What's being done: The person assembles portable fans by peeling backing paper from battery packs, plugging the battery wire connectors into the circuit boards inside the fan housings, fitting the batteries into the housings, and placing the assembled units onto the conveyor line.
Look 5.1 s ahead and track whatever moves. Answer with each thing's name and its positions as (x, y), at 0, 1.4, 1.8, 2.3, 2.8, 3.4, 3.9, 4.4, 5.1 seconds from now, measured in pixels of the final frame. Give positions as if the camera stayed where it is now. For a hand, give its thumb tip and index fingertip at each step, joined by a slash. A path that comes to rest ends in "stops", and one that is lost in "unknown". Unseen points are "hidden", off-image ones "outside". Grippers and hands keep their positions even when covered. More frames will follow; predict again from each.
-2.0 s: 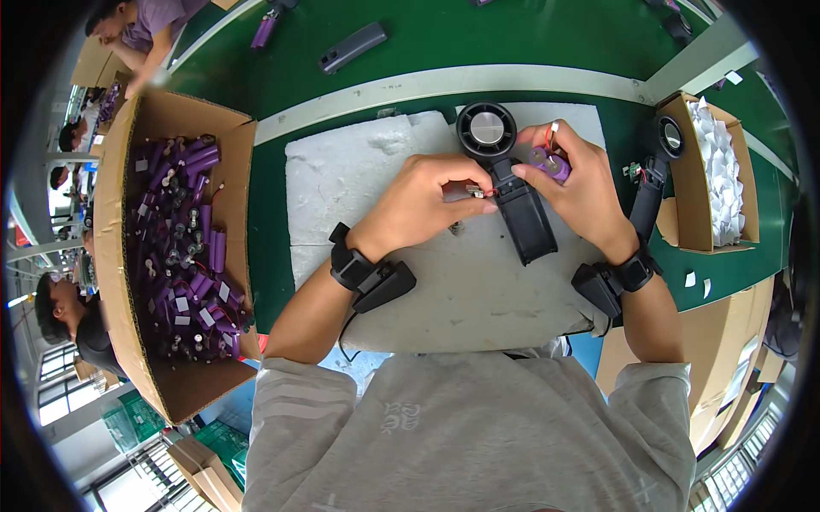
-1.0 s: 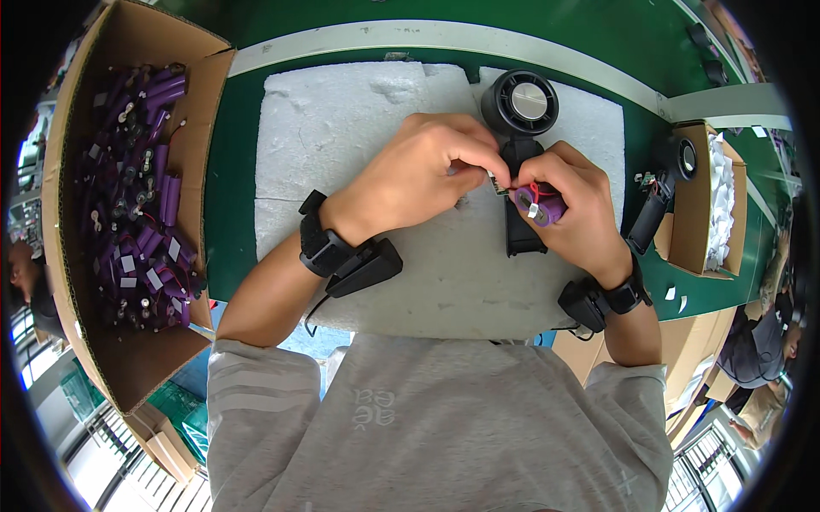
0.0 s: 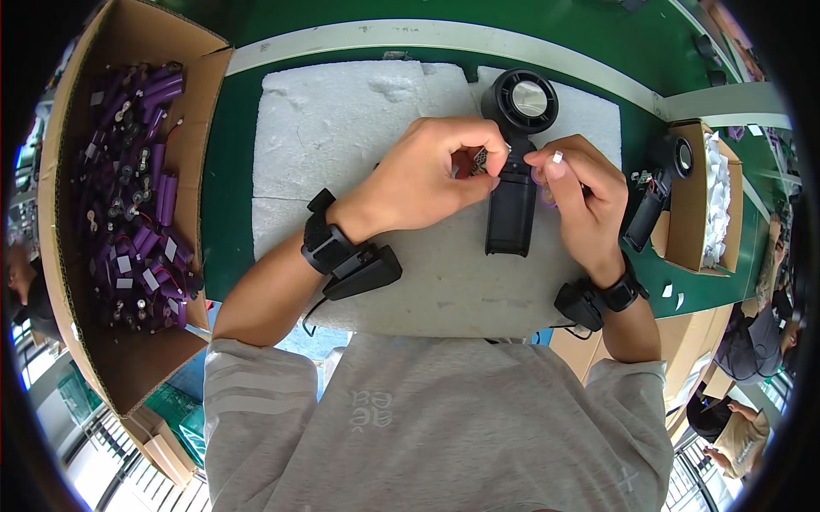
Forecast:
purple battery pack: (548, 189) hidden (557, 208) (557, 207) (556, 197) (559, 188) stops
small green circuit board: (480, 160) hidden (490, 160) (499, 154) (517, 162) (522, 162) (524, 162) (514, 167) (508, 166)
left hand: (492, 188)/(493, 173) (504, 174)/(507, 168) (494, 187)/(517, 159) (491, 178)/(516, 142) (489, 173)/(525, 144) (497, 171)/(513, 152) (498, 173)/(510, 153) (497, 188)/(511, 152) (495, 183)/(508, 152)
right hand: (546, 165)/(531, 160) (517, 182)/(518, 175) (518, 184)/(521, 177) (518, 183)/(519, 174) (519, 174)/(533, 143) (519, 171)/(531, 144) (515, 170)/(528, 143) (526, 172)/(532, 152) (521, 170)/(526, 155)

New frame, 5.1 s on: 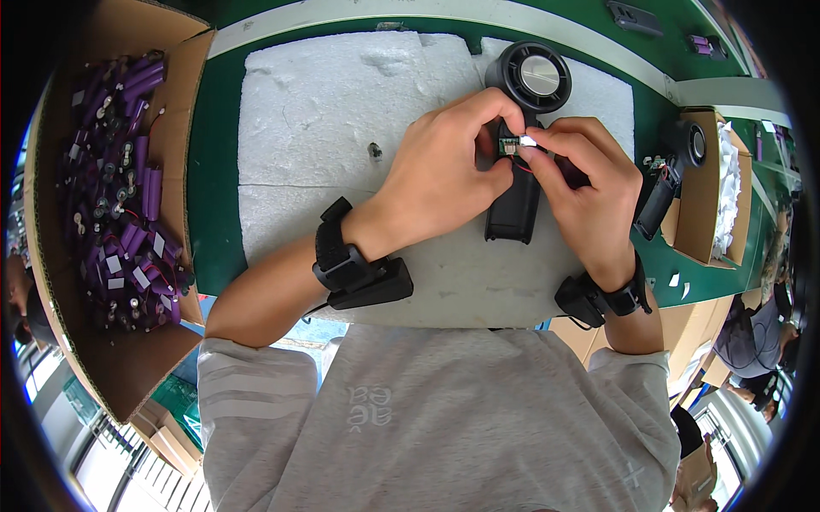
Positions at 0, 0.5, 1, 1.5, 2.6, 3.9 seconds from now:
black portable fan housing: (521, 134) (523, 136) (524, 140) (511, 125) (498, 106) (503, 111)
purple battery pack: (570, 172) (571, 181) (571, 189) (571, 198) (567, 201) (509, 179)
small green circuit board: (514, 146) (516, 146) (514, 141) (513, 137) (500, 120) hidden
left hand: (499, 164)/(514, 131) (501, 166)/(508, 134) (508, 153)/(536, 143) (491, 145)/(533, 129) (486, 140)/(505, 106) (484, 130)/(513, 110)
right hand: (528, 151)/(533, 134) (530, 151)/(535, 133) (528, 165)/(546, 142) (549, 188)/(544, 144) (591, 276)/(526, 152) (519, 220)/(512, 158)

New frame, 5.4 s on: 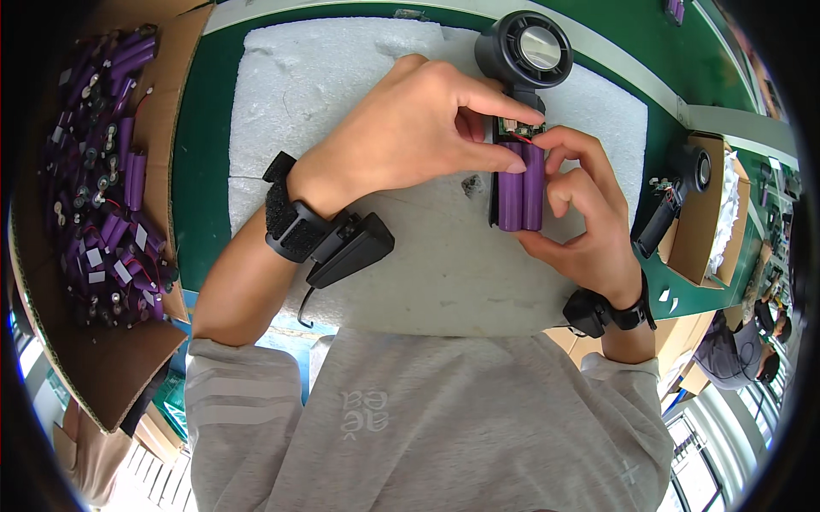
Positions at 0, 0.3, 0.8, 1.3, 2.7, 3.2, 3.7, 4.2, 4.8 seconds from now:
black portable fan housing: (520, 115) (519, 114) (522, 109) (523, 108) (725, 58) stops
purple battery pack: hidden hidden hidden hidden hidden hidden (136, 10) (557, 110) (531, 150)
white backing paper: hidden hidden hidden hidden hidden hidden hidden (572, 110) (541, 166)
left hand: (512, 164)/(529, 120) (500, 169)/(525, 120) (506, 170)/(530, 119) (510, 167)/(533, 114) (495, 92)/(497, 34) (151, 60)/(153, 35) (159, 12)/outside (557, 66)/(562, 75) (550, 150)/(556, 97)
right hand: (523, 228)/(564, 211) (522, 224)/(561, 209) (526, 217)/(555, 190) (514, 216)/(535, 147) (598, 96)/(626, 50) (533, 144)/(532, 141) (530, 146)/(533, 124) (542, 146)/(571, 107) (534, 183)/(550, 165)

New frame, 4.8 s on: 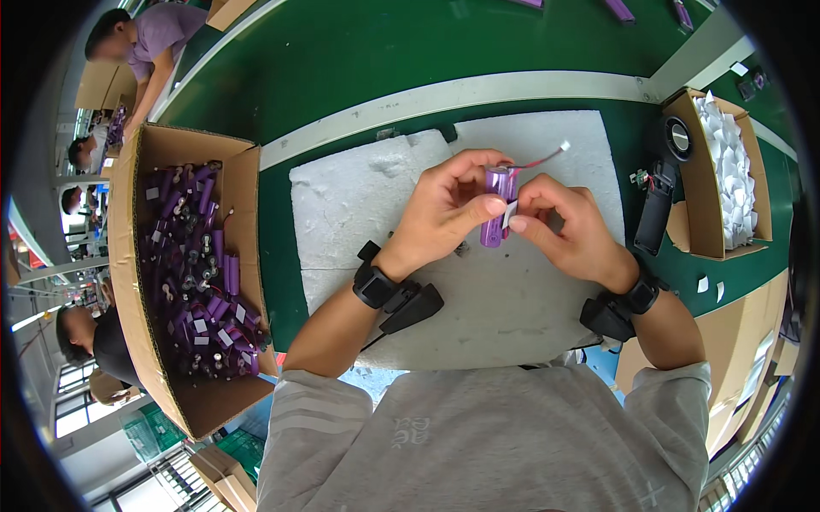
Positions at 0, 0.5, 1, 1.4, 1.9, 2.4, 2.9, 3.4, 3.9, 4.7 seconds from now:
purple battery pack: (497, 205) (505, 212) (504, 212) (501, 213) (500, 210) (486, 203) (499, 207) (463, 175) (491, 165) (478, 173)
white backing paper: (510, 214) hidden hidden hidden hidden hidden hidden (694, 106) hidden hidden
left hand: (506, 200)/(503, 154) (515, 204)/(516, 171) (522, 203)/(529, 179) (520, 196)/(523, 176) (516, 196)/(523, 169) (496, 197)/(503, 163) (506, 200)/(514, 170) (444, 141)/(467, 129) (477, 142)/(480, 114) (475, 142)/(486, 138)
right hand: (512, 229)/(521, 210) (519, 223)/(526, 228) (528, 219)/(524, 224) (525, 220)/(526, 230) (515, 217)/(521, 221) (500, 218)/(504, 220) (521, 215)/(519, 221) (684, 116)/(661, 104) (522, 161)/(521, 143) unknown

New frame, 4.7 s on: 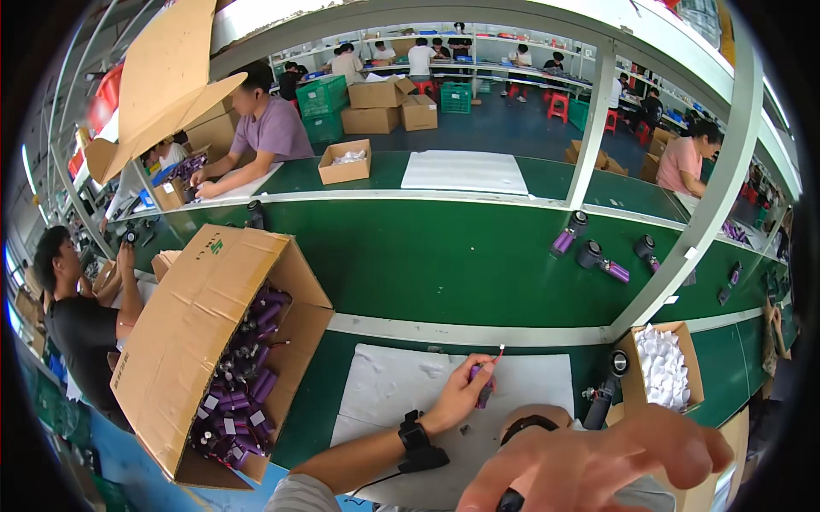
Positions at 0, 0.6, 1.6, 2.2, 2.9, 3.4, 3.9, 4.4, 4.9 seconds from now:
left hand: (486, 365)/(492, 365) (486, 373)/(491, 372) (510, 393)/(511, 379) stops
right hand: (722, 451)/(677, 464) (640, 406)/(680, 372) (578, 474)/(625, 452) (620, 413)/(660, 388) (615, 430)/(658, 399) (620, 439)/(649, 436) (623, 418)/(644, 414) (623, 423)/(655, 401) (615, 422)/(661, 382)

